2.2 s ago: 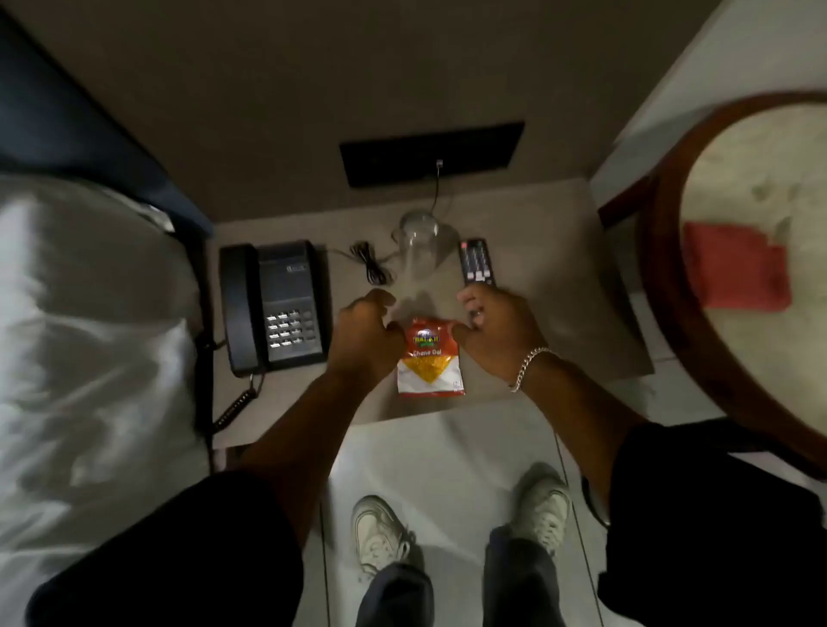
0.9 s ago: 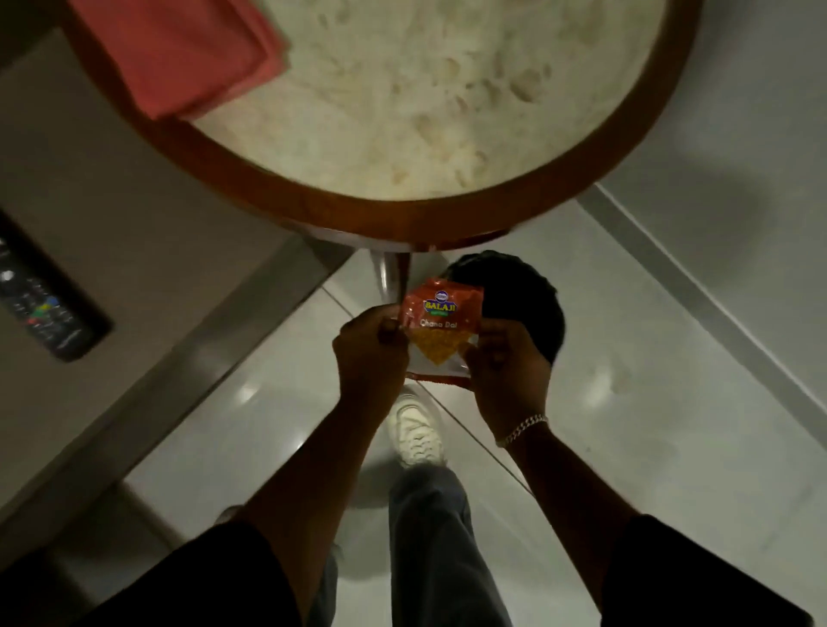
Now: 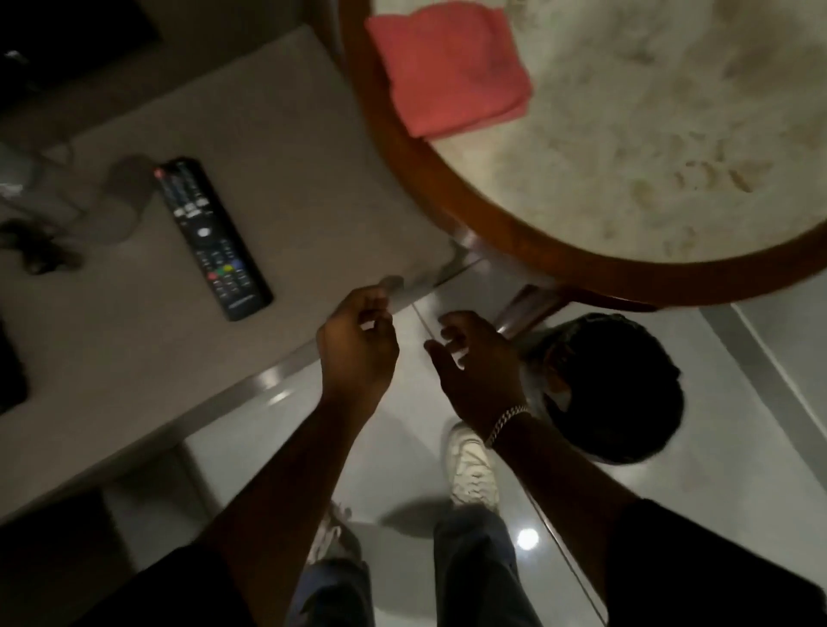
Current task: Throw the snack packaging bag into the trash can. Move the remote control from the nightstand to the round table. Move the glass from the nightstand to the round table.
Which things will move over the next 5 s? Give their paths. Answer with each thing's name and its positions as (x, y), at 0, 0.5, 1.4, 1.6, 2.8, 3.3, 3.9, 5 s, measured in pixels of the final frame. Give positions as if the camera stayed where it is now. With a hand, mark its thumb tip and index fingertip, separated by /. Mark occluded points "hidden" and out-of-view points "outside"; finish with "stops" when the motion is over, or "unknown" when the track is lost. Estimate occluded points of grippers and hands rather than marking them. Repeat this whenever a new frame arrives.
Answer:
black remote control: (212, 239) (166, 231) (177, 189) (176, 181) outside outside stops
clear drinking glass: (28, 187) (28, 187) (28, 187) (28, 187) (28, 187) (28, 187) (42, 168) outside
left hand: (383, 312)/(388, 292) (169, 287)/(184, 253) (259, 130)/(233, 89) (199, 211)/(170, 179) outside outside (16, 167)/outside outside
right hand: (428, 340)/(441, 321) (227, 263)/(232, 232) (323, 98)/(304, 81) (252, 192)/(244, 176) outside outside (35, 184)/(10, 114) outside

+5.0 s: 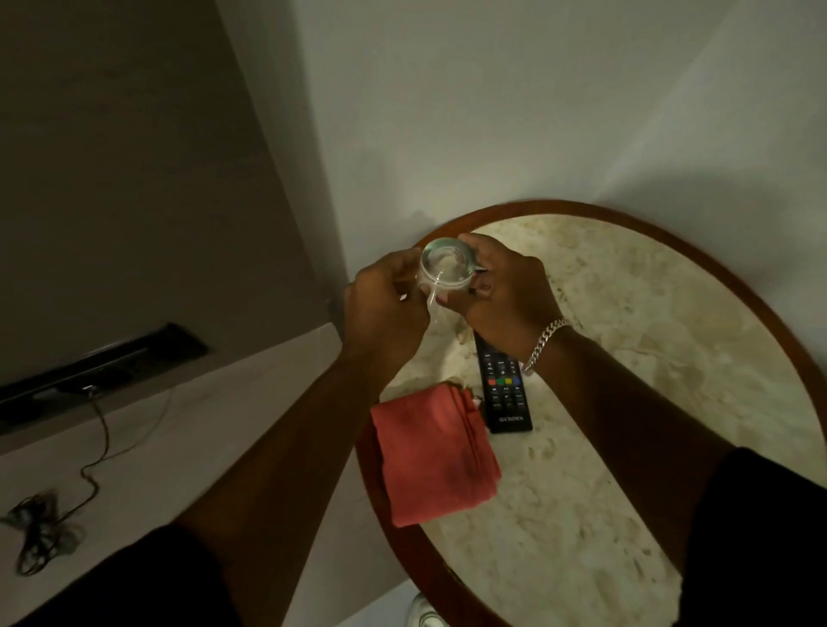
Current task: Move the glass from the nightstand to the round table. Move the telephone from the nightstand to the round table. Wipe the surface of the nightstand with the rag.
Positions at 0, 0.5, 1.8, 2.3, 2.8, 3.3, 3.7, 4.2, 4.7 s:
black corded telephone: outside outside (71, 522) (318, 406) (424, 424) (460, 412) (450, 396) (450, 396) hidden
folded red rag: (434, 452) (434, 452) (434, 452) (434, 452) (434, 452) (581, 473) (595, 477) (402, 499) outside
left hand: (425, 286)/(423, 251) (108, 414)/(109, 381) outside (282, 411)/(269, 386) (399, 427)/(387, 401) (492, 471)/(455, 424) (578, 509)/(563, 458) (367, 516)/(344, 475) outside
right hand: (431, 298)/(458, 238) (191, 428)/(198, 367) (54, 525)/(137, 481) (371, 391)/(368, 391) (474, 412)/(473, 421) (611, 450)/(610, 432) (603, 475)/(620, 445) (407, 518)/(424, 438) outside

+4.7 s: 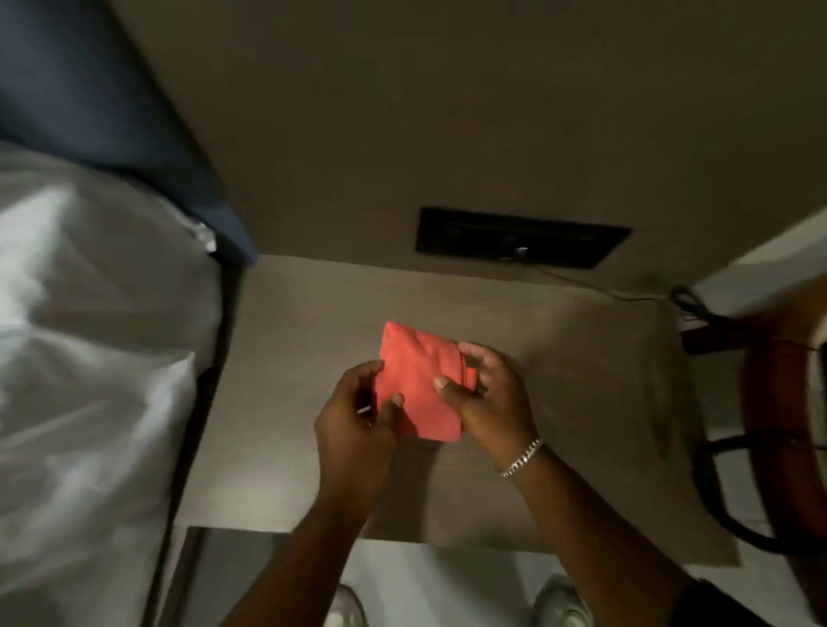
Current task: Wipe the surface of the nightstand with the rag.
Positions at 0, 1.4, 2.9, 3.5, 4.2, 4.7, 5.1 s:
folded red rag: (423, 381) (318, 306) (256, 432) (440, 469) (616, 491) (651, 388) (631, 310)
left hand: (388, 397)/(382, 366) (286, 376)/(257, 340) (291, 475)/(286, 426) (513, 519)/(486, 463) (535, 486)/(505, 434) (566, 410)/(535, 360) (543, 372)/(510, 324)
right hand: (425, 384)/(441, 350) (285, 336)/(274, 295) (375, 420)/(388, 373) (484, 416)/(466, 395) (635, 508)/(646, 471) (646, 391)/(679, 373) (614, 320)/(641, 302)

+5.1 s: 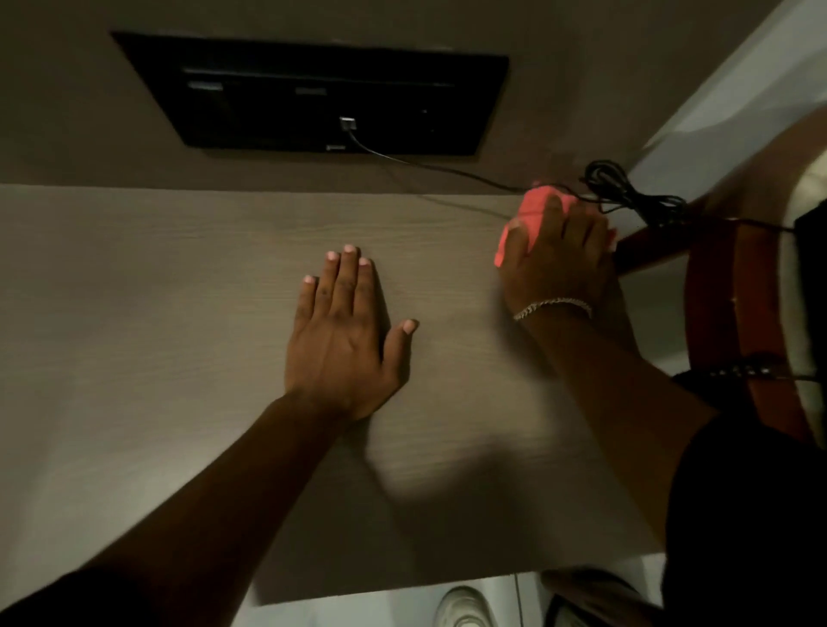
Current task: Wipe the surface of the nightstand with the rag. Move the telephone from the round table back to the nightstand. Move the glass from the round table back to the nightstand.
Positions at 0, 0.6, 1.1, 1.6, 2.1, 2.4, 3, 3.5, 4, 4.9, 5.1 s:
black corded telephone: (814, 265) (814, 265) (814, 265) (814, 265) (814, 265) (767, 347) (551, 343) (152, 371) (115, 365) hidden hidden
folded red rag: (545, 222) (189, 338) (463, 379) (547, 438) outside outside stops
left hand: (409, 317)/(362, 254) (89, 416)/(65, 349) (326, 451)/(306, 387) (545, 487)/(525, 399) outside outside (593, 335)/(615, 177) outside outside outside outside
right hand: (517, 235)/(554, 207) (135, 382)/(153, 311) (457, 406)/(470, 352) (625, 500)/(629, 405) outside outside (735, 376)/(745, 322) (61, 375)/(79, 335) (42, 371)/(103, 320) outside outside

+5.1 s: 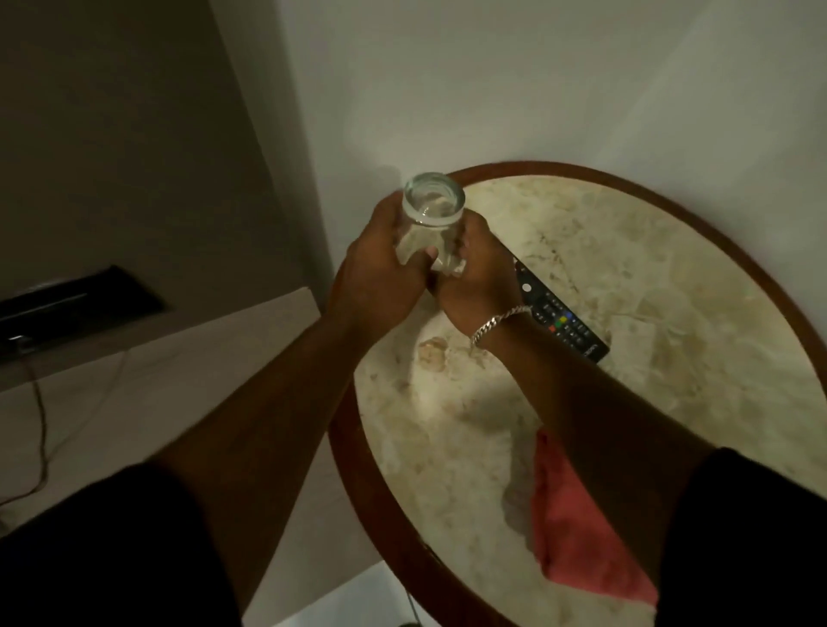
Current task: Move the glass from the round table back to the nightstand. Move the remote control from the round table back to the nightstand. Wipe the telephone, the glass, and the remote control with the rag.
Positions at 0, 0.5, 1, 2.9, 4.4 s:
black remote control: (545, 304) (545, 304) hidden (378, 341) (178, 512)
clear drinking glass: (432, 222) (130, 311) outside outside outside
left hand: (433, 252)/(413, 195) (113, 358)/(78, 292) outside (362, 361)/(362, 341) (407, 489)/(426, 458)
right hand: (422, 260)/(448, 217) (103, 369)/(131, 318) outside (388, 337)/(396, 325) (475, 476)/(455, 443)

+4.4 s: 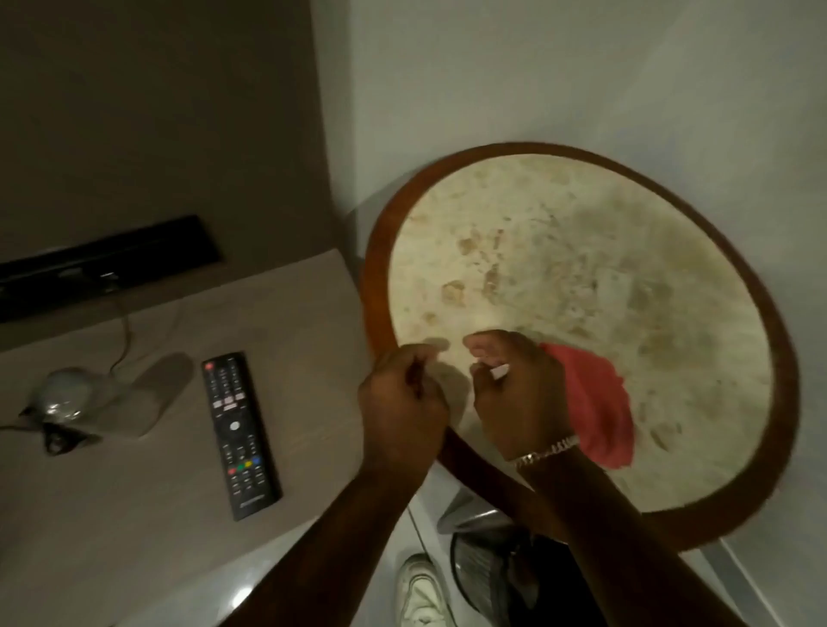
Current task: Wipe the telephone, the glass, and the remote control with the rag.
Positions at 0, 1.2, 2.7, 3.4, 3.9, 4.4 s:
folded red rag: (592, 403) outside outside outside outside outside
left hand: (439, 377)/(454, 353) outside outside outside outside outside
right hand: (490, 367)/(475, 343) outside outside outside outside outside

